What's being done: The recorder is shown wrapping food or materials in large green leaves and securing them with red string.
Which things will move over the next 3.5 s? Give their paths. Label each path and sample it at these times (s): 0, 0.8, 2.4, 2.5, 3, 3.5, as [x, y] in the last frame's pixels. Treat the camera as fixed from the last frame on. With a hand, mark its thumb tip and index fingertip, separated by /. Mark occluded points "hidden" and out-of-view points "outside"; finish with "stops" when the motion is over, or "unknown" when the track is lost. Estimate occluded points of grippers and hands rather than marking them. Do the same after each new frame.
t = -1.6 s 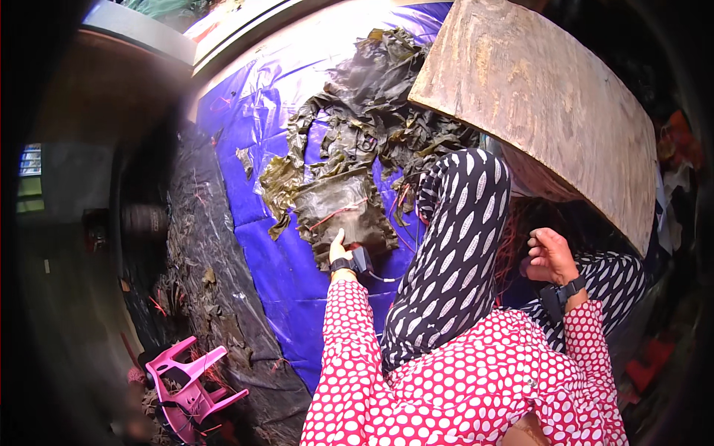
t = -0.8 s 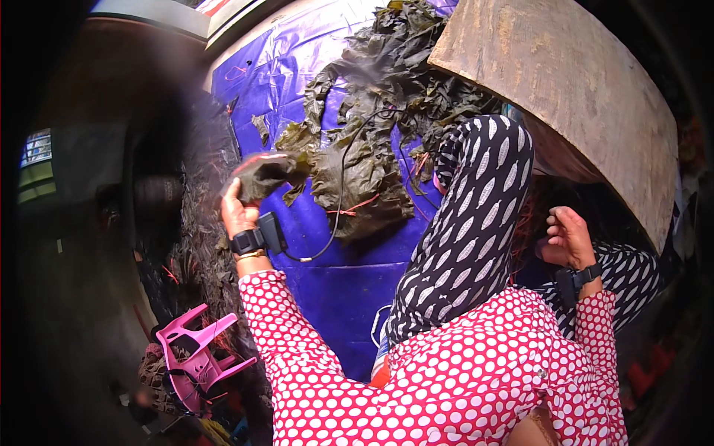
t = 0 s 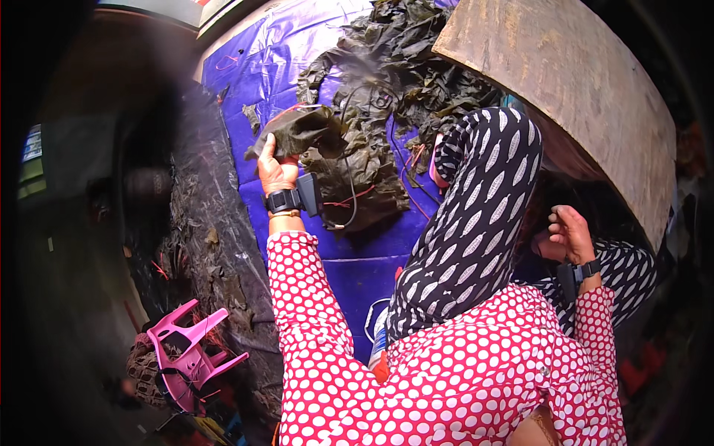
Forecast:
leaf bundle tied with red string: [297, 130] [344, 189] [591, 41] stops
leaf bundle tied with red string: [361, 192] [361, 192] [361, 192] [361, 192] [351, 195] [343, 183]
left hand: [270, 137]/[276, 129] [350, 208]/[355, 211] [470, 50]/[463, 45] [409, 69]/[412, 63] [348, 218]/[355, 219] [324, 203]/[326, 200]

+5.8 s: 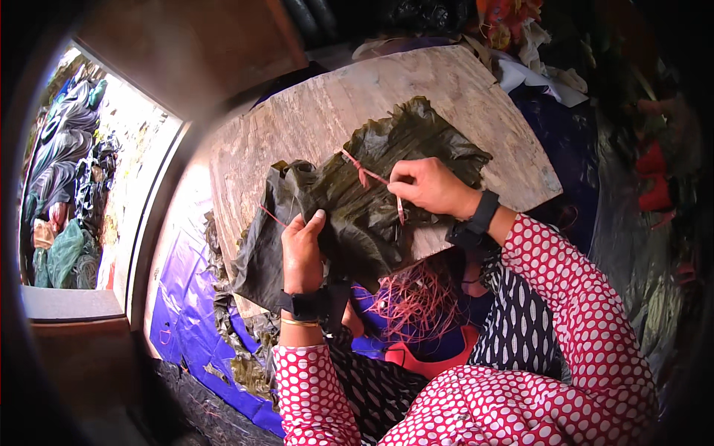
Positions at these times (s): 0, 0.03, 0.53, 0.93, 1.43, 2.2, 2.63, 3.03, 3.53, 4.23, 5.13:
left hand: [325, 214]/[325, 218] [324, 214]/[325, 219] [307, 218]/[304, 222] [315, 225]/[304, 209] [301, 210]/[280, 195] [328, 185]/[324, 178] [342, 185]/[336, 177] [349, 185]/[342, 179] [354, 191]/[338, 175] [353, 184]/[342, 171] [317, 182]/[309, 175]
right hand: [390, 188]/[396, 187] [392, 184]/[396, 184] [384, 200]/[384, 190] [410, 145]/[415, 138] [421, 149]/[430, 145] [380, 175]/[373, 174] [415, 146]/[422, 136] [394, 169]/[410, 154] [373, 183]/[370, 184] [408, 151]/[417, 136] [406, 158]/[413, 128]

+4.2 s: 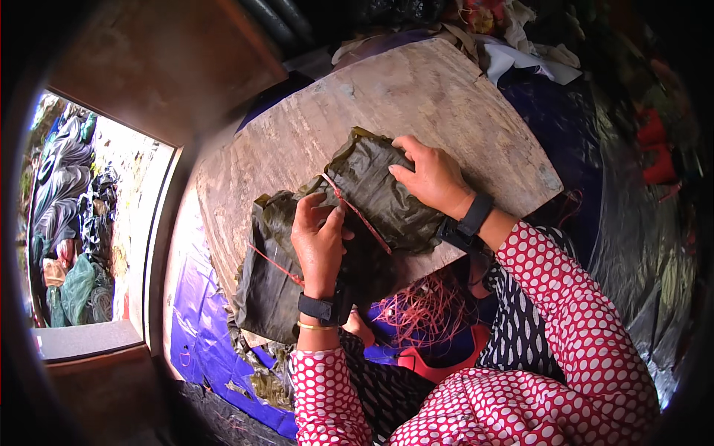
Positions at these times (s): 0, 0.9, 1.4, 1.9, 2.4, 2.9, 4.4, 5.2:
leaf bundle tied with red string: [366, 210] [355, 216] [353, 223] [354, 224] [360, 221] [342, 328] outside [339, 405]
left hand: [339, 210]/[327, 196] [303, 213]/[295, 205] [264, 237]/[261, 236] [312, 239]/[294, 250] [330, 252]/[300, 229] [303, 279]/[266, 230] outside [350, 409]/[339, 402]
right hand: [392, 166]/[401, 148] [391, 175]/[395, 141] [400, 173]/[416, 161] [394, 167]/[393, 161] [409, 174]/[388, 154] [304, 261]/[268, 243] [422, 265]/[422, 265] [443, 260]/[443, 259]

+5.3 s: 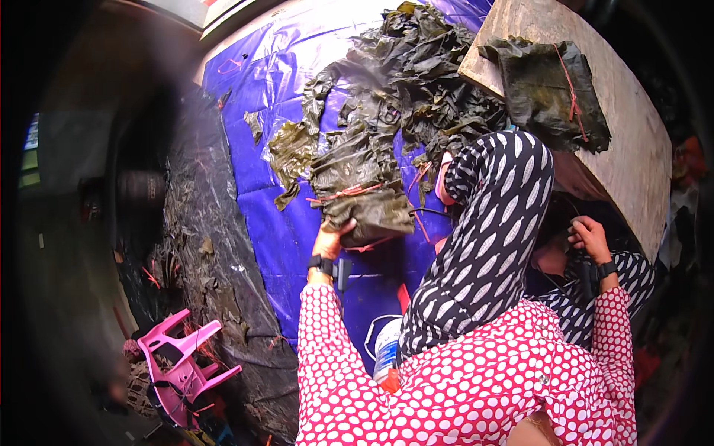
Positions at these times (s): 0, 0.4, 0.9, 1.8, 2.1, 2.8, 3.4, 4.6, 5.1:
leaf bundle tied with red string: [553, 93] [553, 93] [553, 93] [543, 87] [529, 87] [399, 68] [351, 189] [352, 178] [352, 178]
leaf bundle tied with red string: [366, 212] [361, 192] [360, 192] [443, 199] [443, 199] [443, 199] hidden hidden hidden
left hand: [355, 221]/[351, 205] [319, 174]/[298, 169] [353, 216]/[328, 245] [495, 66]/[467, 51] [498, 79]/[463, 67] [359, 36]/[355, 19] [351, 223]/[354, 223] [398, 95]/[393, 91] [429, 93]/[422, 92]
right hand: [576, 222]/[572, 222] [574, 228]/[571, 230] [564, 227]/[560, 228] [554, 226]/[552, 222] [561, 230]/[560, 225] [561, 229]/[559, 222] [558, 231]/[554, 231] [551, 239]/[549, 237] [551, 245]/[548, 244]

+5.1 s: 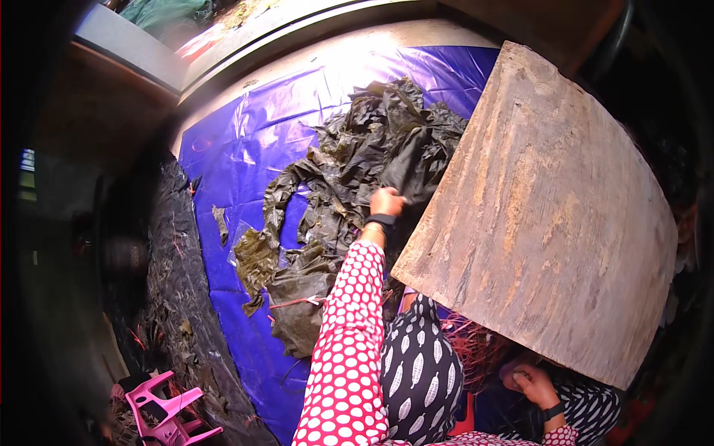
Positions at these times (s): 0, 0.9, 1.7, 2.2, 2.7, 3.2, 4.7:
long dark green leaf: [411, 165] [255, 116] [383, 136] [312, 110] [226, 31] hidden [588, 278]
left hand: [390, 199]/[382, 197] [201, 75]/[213, 65] [368, 165]/[360, 155] [267, 53]/[274, 50] unknown
right hand: [511, 376]/[509, 374] [508, 373]/[508, 371] [510, 381]/[509, 378] [510, 375]/[511, 368] [512, 372]/[513, 365] [508, 372]/[509, 362] [609, 326]/[615, 315]

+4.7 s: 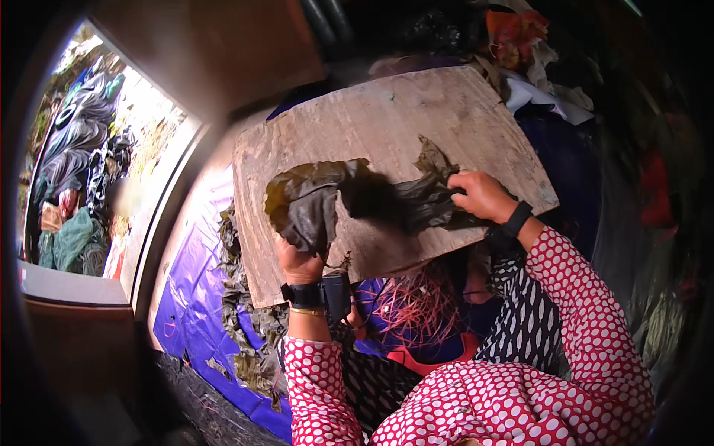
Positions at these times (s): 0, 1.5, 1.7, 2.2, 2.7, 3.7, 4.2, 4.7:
long dark green leaf: [374, 198] [411, 179] [406, 180] [416, 177] [419, 180] [404, 178] stops
left hand: [308, 224]/[310, 203] [319, 232]/[315, 216] [313, 234]/[308, 214] [337, 223]/[332, 206] [329, 218]/[325, 206] [324, 220]/[319, 228] [317, 210]/[311, 202] [301, 231]/[293, 235]
right hand: [457, 193]/[453, 182] [413, 219]/[410, 206] [389, 244]/[385, 228] [359, 244]/[356, 231] [359, 245]/[360, 242] [372, 232]/[366, 223] [371, 232]/[360, 219] [372, 239]/[360, 228]

